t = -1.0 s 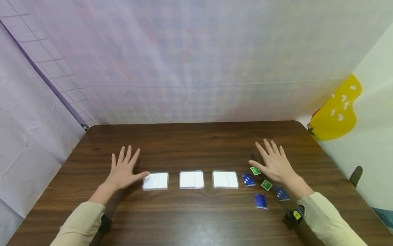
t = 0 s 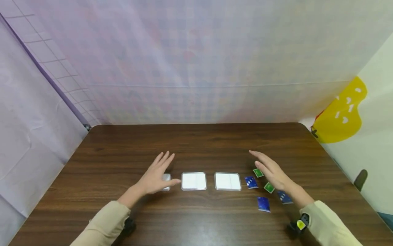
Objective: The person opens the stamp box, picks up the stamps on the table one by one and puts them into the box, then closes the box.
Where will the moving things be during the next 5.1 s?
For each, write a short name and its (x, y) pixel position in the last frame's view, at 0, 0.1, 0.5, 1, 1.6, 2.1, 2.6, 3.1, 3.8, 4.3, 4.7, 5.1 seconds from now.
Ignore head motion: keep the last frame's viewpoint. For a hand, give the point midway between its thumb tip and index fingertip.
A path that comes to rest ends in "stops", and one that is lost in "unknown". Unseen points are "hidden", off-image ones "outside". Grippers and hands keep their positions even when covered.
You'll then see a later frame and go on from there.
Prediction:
clear plastic box lid: (228, 182) (228, 182) (228, 182) (228, 182) (227, 181) (227, 182) (227, 182) (228, 182) (231, 175) (229, 164) (227, 163) (226, 162)
left hand: (183, 165) (189, 167) (208, 171) (221, 178) (223, 181) (222, 182) stops
right hand: (257, 156) (256, 157) (247, 168) (240, 178) (240, 181) (240, 181) (239, 182) (240, 182) (243, 174) (241, 163) (238, 161) (237, 161)

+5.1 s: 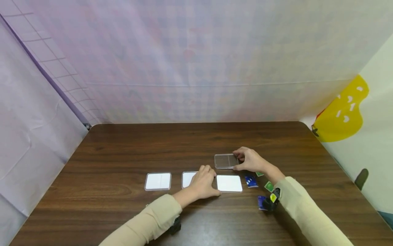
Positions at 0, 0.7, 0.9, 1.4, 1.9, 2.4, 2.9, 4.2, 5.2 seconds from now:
clear plastic box lid: (191, 179) (191, 179) (191, 179) (191, 179) (191, 179) (192, 181) (192, 183) (192, 182) (195, 170)
left hand: (222, 183) (222, 180) (214, 178) (194, 176) (190, 179) (190, 181) stops
right hand: (237, 160) (234, 159) (231, 161) (221, 171) (210, 175) (208, 178) (208, 182) (207, 181) (211, 168)

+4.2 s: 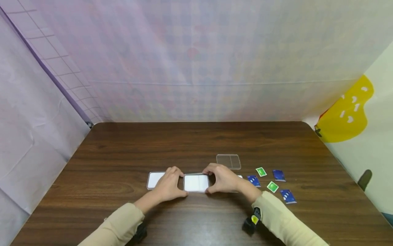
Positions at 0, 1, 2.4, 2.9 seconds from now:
clear plastic box lid: (196, 182) (200, 171) (197, 162) (197, 162)
right hand: (210, 181) (213, 168) (210, 161) (209, 159)

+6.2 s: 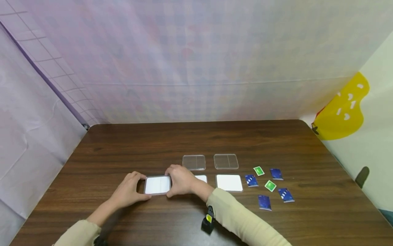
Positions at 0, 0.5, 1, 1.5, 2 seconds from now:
clear plastic box lid: (158, 185) (158, 186) (159, 184) (162, 174) (163, 167)
right hand: (173, 184) (173, 184) (175, 182) (177, 172) (178, 165)

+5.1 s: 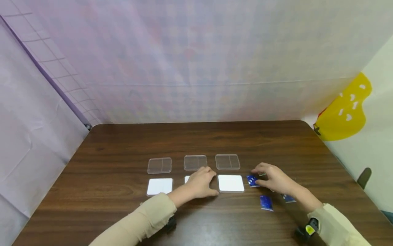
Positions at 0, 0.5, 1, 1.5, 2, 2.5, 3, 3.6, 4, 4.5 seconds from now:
blue stamp with white pattern: (253, 181) (253, 181) (254, 181) (254, 182) (247, 179) (231, 181) (225, 183) stops
right hand: (257, 176) (257, 177) (257, 178) (259, 175) (252, 172) (238, 174) (232, 176) (231, 176) (230, 177) (236, 173)

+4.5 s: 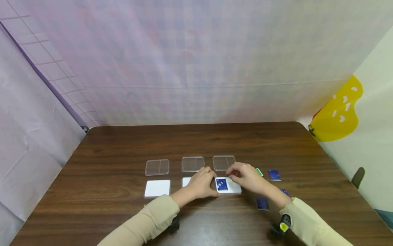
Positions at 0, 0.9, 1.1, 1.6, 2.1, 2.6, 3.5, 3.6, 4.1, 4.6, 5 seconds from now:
right hand: (234, 174) (283, 189) (286, 193) (286, 193) (285, 193) (286, 193) (285, 190) (285, 190) (287, 191) (291, 188) (290, 187)

